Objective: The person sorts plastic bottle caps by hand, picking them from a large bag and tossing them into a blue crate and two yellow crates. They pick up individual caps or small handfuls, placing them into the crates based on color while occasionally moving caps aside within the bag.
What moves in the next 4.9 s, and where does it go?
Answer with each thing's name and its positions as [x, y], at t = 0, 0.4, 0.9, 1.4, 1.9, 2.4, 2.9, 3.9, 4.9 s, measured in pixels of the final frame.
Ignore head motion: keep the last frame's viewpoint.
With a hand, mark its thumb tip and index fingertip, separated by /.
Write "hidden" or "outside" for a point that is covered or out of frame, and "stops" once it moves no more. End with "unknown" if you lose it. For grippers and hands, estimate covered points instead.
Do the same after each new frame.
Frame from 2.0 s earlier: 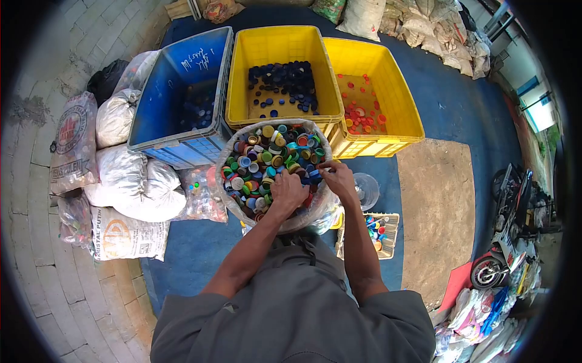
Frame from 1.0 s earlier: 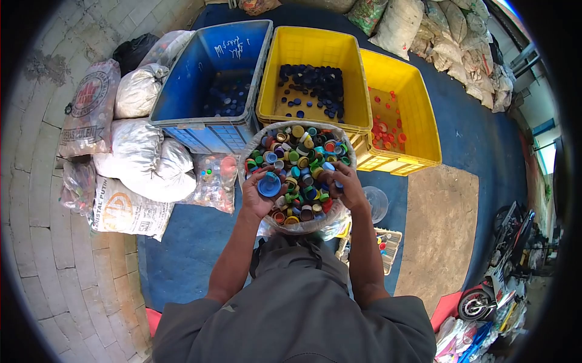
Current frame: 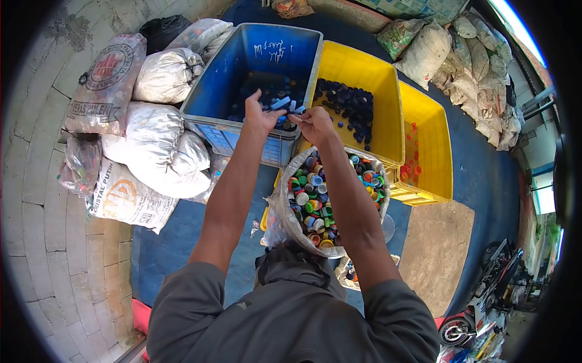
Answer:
handful of light blue caps: hidden hidden [319, 181] [322, 196] [323, 205] [307, 223] [315, 209] hidden hidden
left hand: [261, 91]/[268, 101] [306, 155]/[303, 141] [317, 190]/[318, 174] [326, 202]/[326, 187] [327, 210]/[325, 197] [310, 206]/[310, 209] [329, 210]/[323, 205] [336, 196]/[332, 194] [318, 194]/[323, 180]
right hand: [304, 114]/[299, 111] [342, 152]/[342, 138] [333, 193]/[333, 178] [327, 194]/[329, 187] [362, 198]/[358, 194] [362, 159]/[366, 159] [367, 162]/[362, 165] [357, 209]/[359, 206] [348, 207]/[353, 200]

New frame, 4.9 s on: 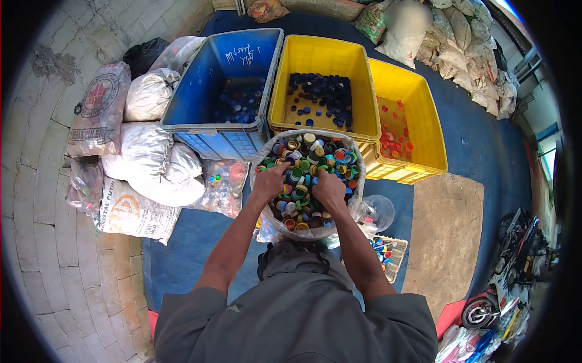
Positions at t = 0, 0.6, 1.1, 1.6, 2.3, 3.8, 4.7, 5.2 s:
handful of light blue caps: hidden hidden [284, 164] [285, 173] [286, 189] [232, 105] hidden hidden
handful of blue and teal caps: hidden [336, 198] [330, 198] [330, 200] [330, 203] [251, 103] hidden hidden
left hand: [284, 177]/[288, 163] [291, 178]/[294, 158] [291, 168]/[287, 163] [279, 209]/[279, 198] [284, 193]/[288, 187] [222, 99]/[230, 98] [287, 190]/[286, 175] [301, 192]/[300, 177]
right hand: [316, 186]/[322, 179] [338, 196]/[332, 185] [319, 193]/[323, 189] [313, 189]/[314, 175] [342, 200]/[330, 192] [252, 108]/[250, 103] [343, 177]/[345, 167] [332, 206]/[330, 190]

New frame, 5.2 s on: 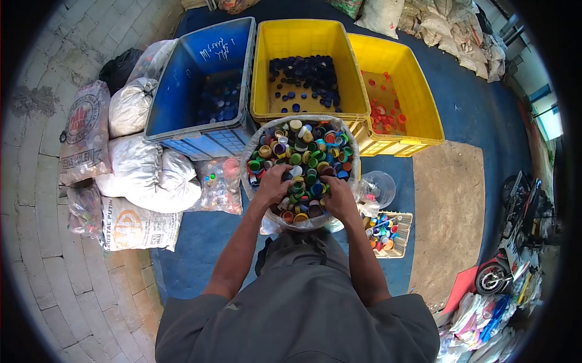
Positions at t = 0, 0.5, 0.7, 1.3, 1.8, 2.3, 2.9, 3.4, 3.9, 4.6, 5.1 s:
handful of dark blue caps: [286, 175] [278, 177] [281, 175] hidden hidden [281, 185] [296, 183] hidden hidden [291, 179] [295, 146]
handful of dark blue caps: hidden hidden [318, 187] [365, 184] [362, 193] [328, 174] [342, 178] [352, 199] [343, 197] [322, 180] [322, 145]
left hand: [294, 183]/[291, 167] [276, 167]/[278, 164] [275, 166]/[281, 164] [326, 187]/[331, 172] [338, 183]/[343, 167] [275, 165]/[281, 173] [307, 186]/[306, 175] [307, 191]/[307, 171] [311, 187]/[304, 168] [285, 167]/[293, 159] [284, 136]/[295, 135]
right hand: [328, 193]/[324, 177] [318, 197]/[315, 179] [318, 192]/[317, 177] [378, 177]/[366, 171] [371, 185]/[363, 178] [331, 183]/[330, 177] [338, 185]/[339, 180] [358, 190]/[356, 193] [346, 189]/[345, 188] [325, 190]/[321, 170] [319, 152]/[317, 139]

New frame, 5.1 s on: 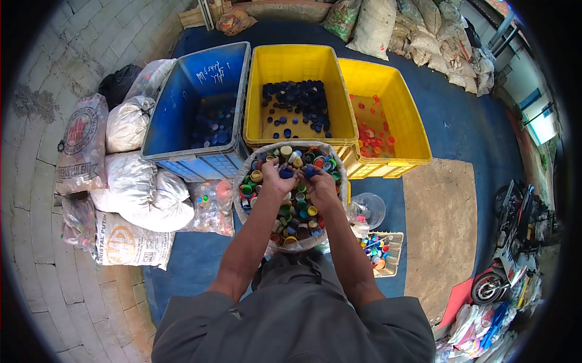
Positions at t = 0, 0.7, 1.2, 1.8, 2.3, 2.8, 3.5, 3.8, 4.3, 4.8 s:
handful of green caps: hidden hidden hidden hidden hidden [271, 214] [277, 215] [280, 215] [261, 222] [269, 212]
handful of green caps: hidden hidden hidden hidden hidden hidden hidden [325, 208] [316, 200] [307, 191]
left hand: [275, 161]/[285, 161] [256, 96]/[273, 102] [257, 182]/[255, 178] [270, 217]/[265, 207] [285, 225]/[279, 214] [272, 216]/[268, 208] [293, 223]/[282, 220] [289, 217]/[285, 213] [257, 206]/[264, 208] [266, 199]/[273, 194]
right hand: [308, 177]/[307, 165] [323, 115]/[326, 107] [336, 176]/[335, 168] [323, 210]/[320, 201] [311, 220]/[311, 211] [309, 213]/[309, 203] [319, 203]/[321, 202] [330, 204]/[327, 199] [302, 194]/[308, 185] [305, 191]/[312, 192]

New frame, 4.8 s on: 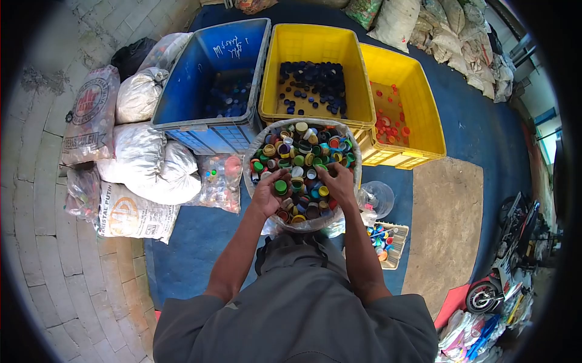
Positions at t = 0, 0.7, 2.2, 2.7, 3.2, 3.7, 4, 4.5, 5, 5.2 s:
handful of green caps: [280, 187] [299, 160] hidden [299, 166] [281, 157] [255, 141] [228, 112] hidden hidden hidden
handful of green caps: [321, 170] [340, 186] [360, 199] [351, 163] [333, 158] [283, 138] [249, 107] hidden hidden hidden
left hand: [278, 173]/[286, 169] [305, 166]/[300, 149] [327, 167]/[326, 154] [305, 149]/[308, 154] [275, 149]/[284, 141] [253, 150]/[255, 129] [226, 116]/[227, 106] [217, 103]/[220, 100] [257, 173]/[257, 151] [258, 173]/[257, 152]
right hand: [319, 169]/[326, 171] [341, 171]/[340, 179] [372, 183]/[360, 185] [349, 164]/[353, 152] [338, 151]/[328, 141] [283, 148]/[278, 125] [244, 112]/[246, 104] [264, 93]/[263, 85] [299, 172]/[300, 165] [290, 170]/[291, 163]

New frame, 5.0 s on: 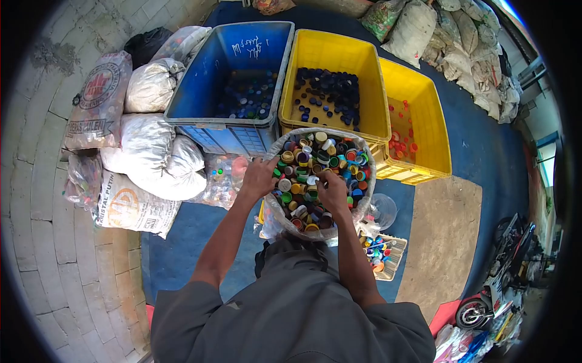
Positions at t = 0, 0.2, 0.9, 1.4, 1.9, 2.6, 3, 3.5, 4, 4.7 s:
handful of green caps: hidden hidden [275, 172] [271, 174] [263, 182] hidden hidden [261, 177] hidden hidden
handful of green caps: hidden hidden hidden [326, 193] [331, 200] [339, 210] [328, 203] [313, 198] [328, 201] [331, 207]
left hand: [275, 179]/[277, 157] [276, 179]/[277, 158] [276, 177]/[274, 164] [267, 164]/[270, 156] [266, 164]/[268, 164] [289, 168]/[277, 156] [289, 164]/[277, 155] [264, 161]/[269, 164] [274, 161]/[277, 155] [275, 167]/[277, 156]
right hand: [318, 182]/[319, 176] [310, 179]/[311, 172] [320, 169]/[321, 171] [326, 182]/[321, 179] [286, 207]/[292, 195] [343, 207]/[339, 202] [318, 206]/[324, 202] [323, 203]/[315, 191] [322, 208]/[329, 193] [321, 213]/[327, 200]

